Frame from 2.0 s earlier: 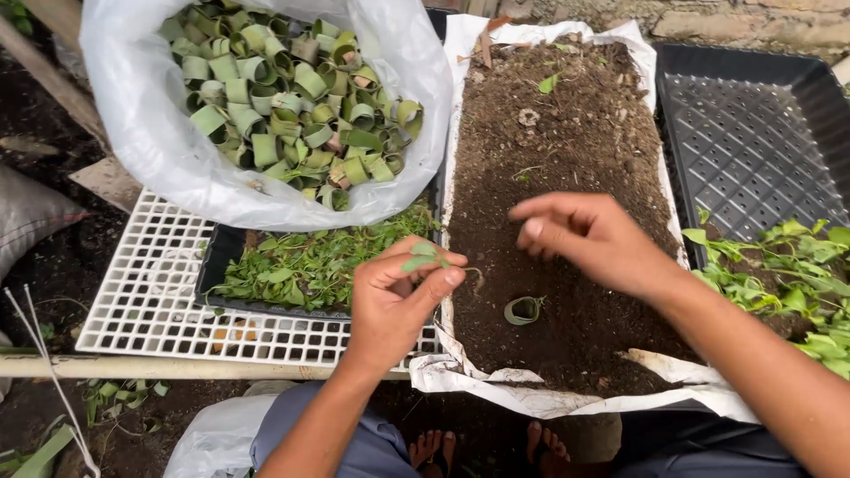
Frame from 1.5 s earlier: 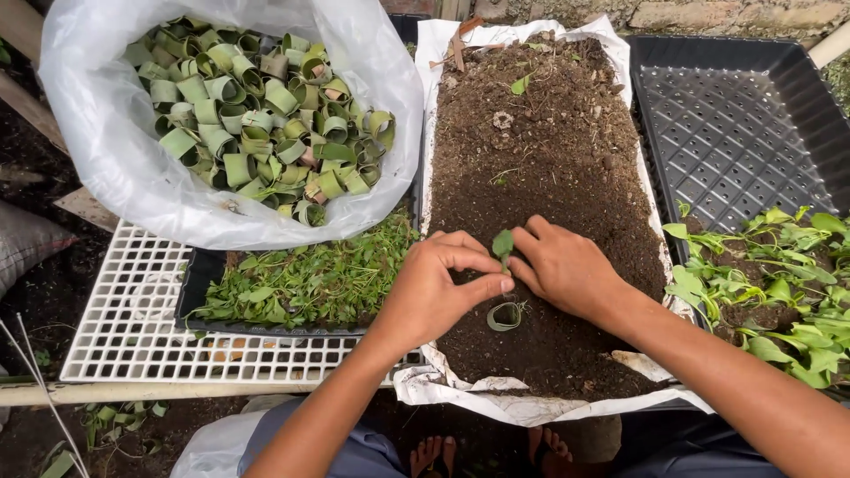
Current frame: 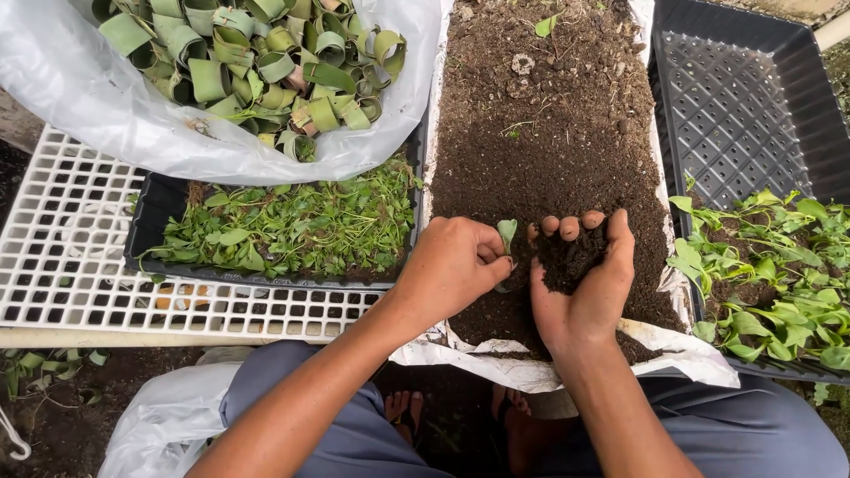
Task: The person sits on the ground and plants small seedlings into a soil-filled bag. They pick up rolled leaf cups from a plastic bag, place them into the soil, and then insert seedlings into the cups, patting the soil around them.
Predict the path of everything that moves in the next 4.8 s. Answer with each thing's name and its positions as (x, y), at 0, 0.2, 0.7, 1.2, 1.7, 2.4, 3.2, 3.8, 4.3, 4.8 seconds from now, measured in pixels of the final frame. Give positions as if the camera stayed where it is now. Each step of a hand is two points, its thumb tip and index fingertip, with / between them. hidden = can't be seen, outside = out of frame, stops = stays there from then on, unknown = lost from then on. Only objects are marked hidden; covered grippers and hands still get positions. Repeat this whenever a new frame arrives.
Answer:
small seedling with gray-green leaves: (506, 236) (506, 237) (513, 244) (517, 247) (527, 265) (518, 262) (518, 254) stops
left hand: (511, 260)/(508, 261) (507, 258)/(505, 261) (505, 263)/(500, 276) (503, 265)/(489, 283) (508, 272)/(522, 265) (508, 271)/(519, 266) (506, 264)/(515, 268) (510, 265)/(519, 269) (509, 266)/(515, 275) (511, 264)/(509, 279)
right hand: (628, 213)/(595, 228) (637, 218)/(599, 231) (562, 277)/(545, 244) (537, 320)/(513, 278) (536, 322)/(512, 283) (555, 269)/(543, 241) (555, 292)/(534, 265) (550, 317)/(519, 273) (560, 308)/(529, 268) (547, 309)/(516, 276)

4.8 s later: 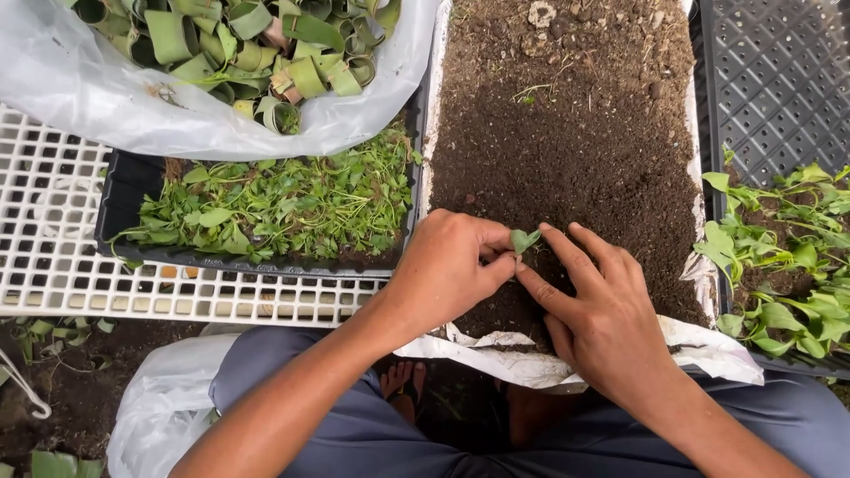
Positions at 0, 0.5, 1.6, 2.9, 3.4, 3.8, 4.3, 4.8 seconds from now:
small seedling with gray-green leaves: (522, 242) (524, 245) (510, 273) (598, 201) (748, 139) (741, 151) (756, 145) (756, 145)
rolled green leaf cup: hidden hidden hidden (642, 209) (768, 168) (756, 178) hidden hidden
left hand: (513, 255)/(511, 271) (510, 259)/(514, 273) (516, 282)/(527, 266) (441, 228)/(457, 192) (447, 232)/(463, 196) (445, 233)/(462, 195) (554, 247)/(580, 206) (425, 71)/(442, 38)
right hand: (552, 303)/(520, 267) (551, 309)/(512, 272) (557, 295)/(541, 247) (634, 233)/(617, 206) (757, 192)/(749, 164) (767, 187)/(738, 176) (769, 223)/(742, 216) (609, 261)/(598, 227)

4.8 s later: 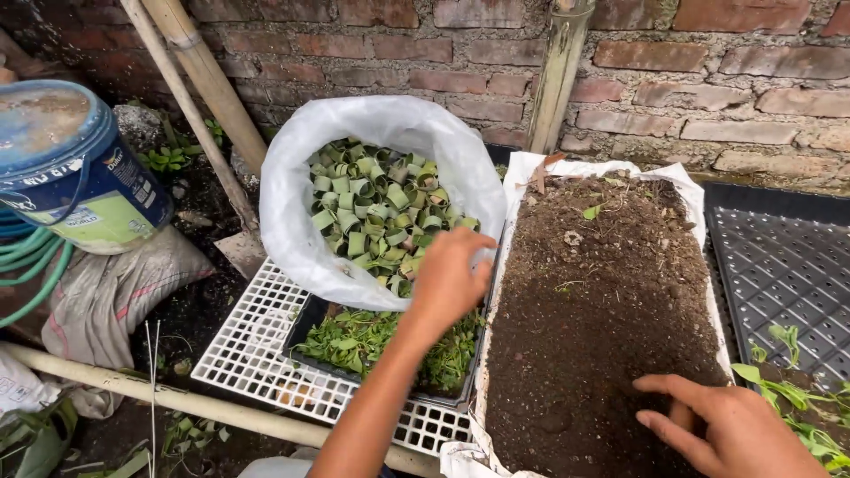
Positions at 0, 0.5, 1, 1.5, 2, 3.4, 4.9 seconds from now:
rolled green leaf cup: hidden hidden (588, 371) (507, 336) (522, 362) (543, 399) (543, 399)
left hand: (485, 263)/(497, 247) (426, 197)/(426, 203) (581, 364)/(598, 360) (501, 333)/(504, 321) (530, 363)/(538, 362) (377, 292)/(385, 289) (302, 333)/(285, 350)
right hand: (644, 421)/(634, 389) (637, 416)/(624, 381) (600, 430)/(618, 356) (538, 388)/(547, 387) (535, 392)/(529, 356) (636, 371)/(625, 374) (615, 412)/(602, 391)

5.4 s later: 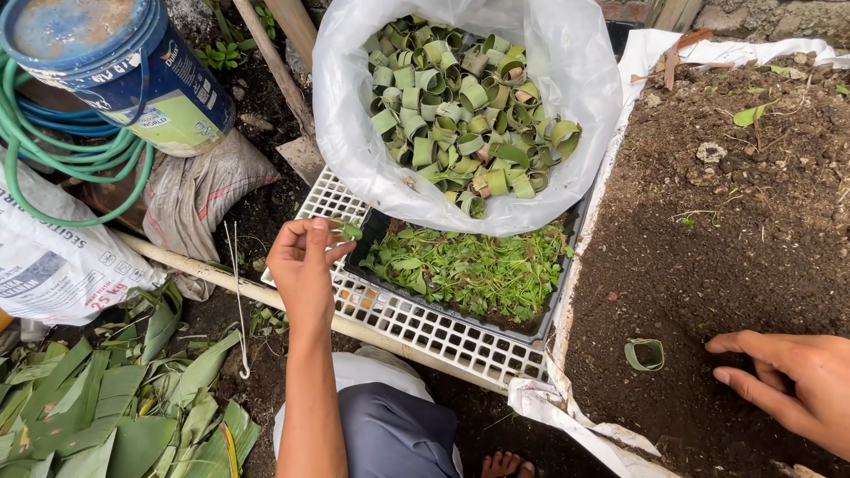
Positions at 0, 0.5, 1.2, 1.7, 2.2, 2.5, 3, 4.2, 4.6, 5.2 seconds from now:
small green seedling with thin root: (347, 231) (516, 303) (663, 344) (610, 326) (623, 301) (636, 323) (644, 325) (627, 307) (629, 307) (640, 314)
left hand: (320, 220)/(325, 230) (492, 288)/(488, 299) (588, 367)/(576, 351) (651, 366)/(665, 340) (644, 315)/(644, 312) (642, 332)/(648, 331) (649, 325)/(653, 326) (629, 325)/(637, 331) (638, 327)/(632, 337) (643, 336)/(634, 345)
right hand: (724, 375)/(708, 349) (669, 387)/(648, 354) (692, 343)/(685, 325) (680, 381)/(660, 392) (762, 310)/(785, 268) (654, 338)/(668, 298) (724, 314)/(697, 327) (796, 312)/(731, 328) (642, 392)/(630, 353) (644, 392)/(629, 357)

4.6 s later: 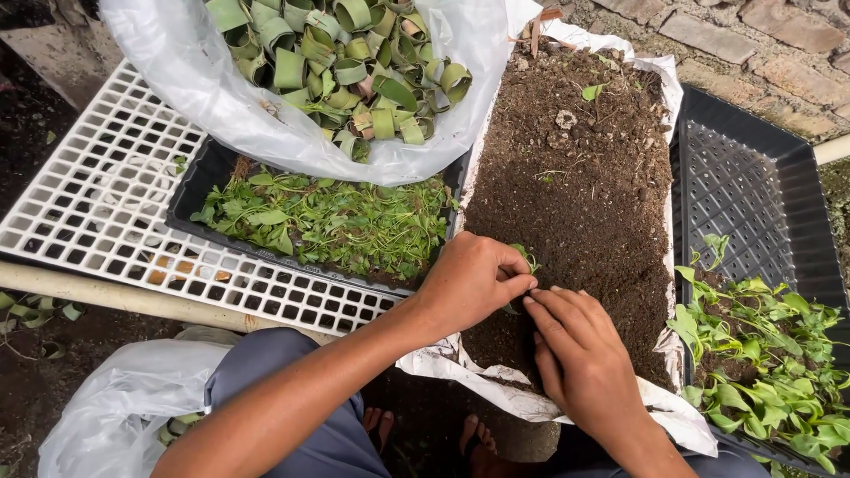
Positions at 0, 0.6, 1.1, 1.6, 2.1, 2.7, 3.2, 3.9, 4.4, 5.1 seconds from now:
left hand: (534, 277)/(528, 286) (540, 285)/(531, 294) (545, 286)/(535, 293) (538, 281)/(535, 278) (533, 283)/(526, 281) (529, 274)/(535, 255) (532, 272)/(546, 252) stops
right hand: (537, 335)/(528, 302) (534, 334)/(522, 305) (531, 329)/(534, 303) (532, 315)/(529, 291) (555, 316)/(547, 304) (544, 302)/(541, 279) (529, 321)/(524, 294) (538, 327)/(529, 297) (541, 338)/(522, 300) (542, 339)/(521, 302)

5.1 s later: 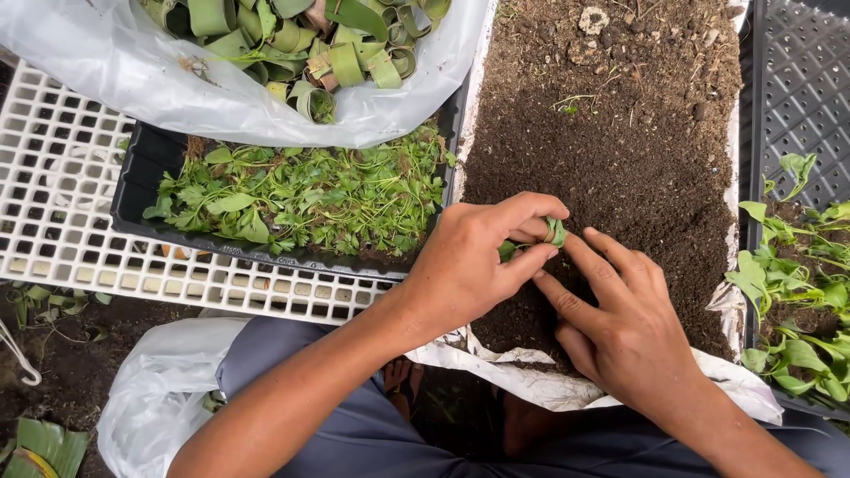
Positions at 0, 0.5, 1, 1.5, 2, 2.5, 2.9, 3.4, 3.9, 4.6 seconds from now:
rolled green leaf cup: hidden hidden hidden hidden (558, 284) outside (815, 199) (812, 208) hidden hidden
small green seedling with thin root: (552, 232) (556, 237) (556, 235) (568, 239) (568, 248) outside (798, 175) (798, 186) hidden hidden
left hand: (551, 248)/(564, 218) (545, 250)/(569, 219) (548, 250)/(574, 218) (564, 258)/(587, 220) (576, 276)/(595, 230) (555, 279)/(560, 218) (555, 285)/(564, 229) (550, 281)/(560, 228) (596, 292)/(611, 239) outside
right hand: (565, 313)/(538, 273) (569, 300)/(550, 267) (571, 298)/(547, 261) (567, 294)/(557, 239) (547, 298)/(553, 265) outside (808, 217)/(812, 185) (829, 215)/(806, 207) (597, 293)/(599, 274) (581, 271)/(569, 253)

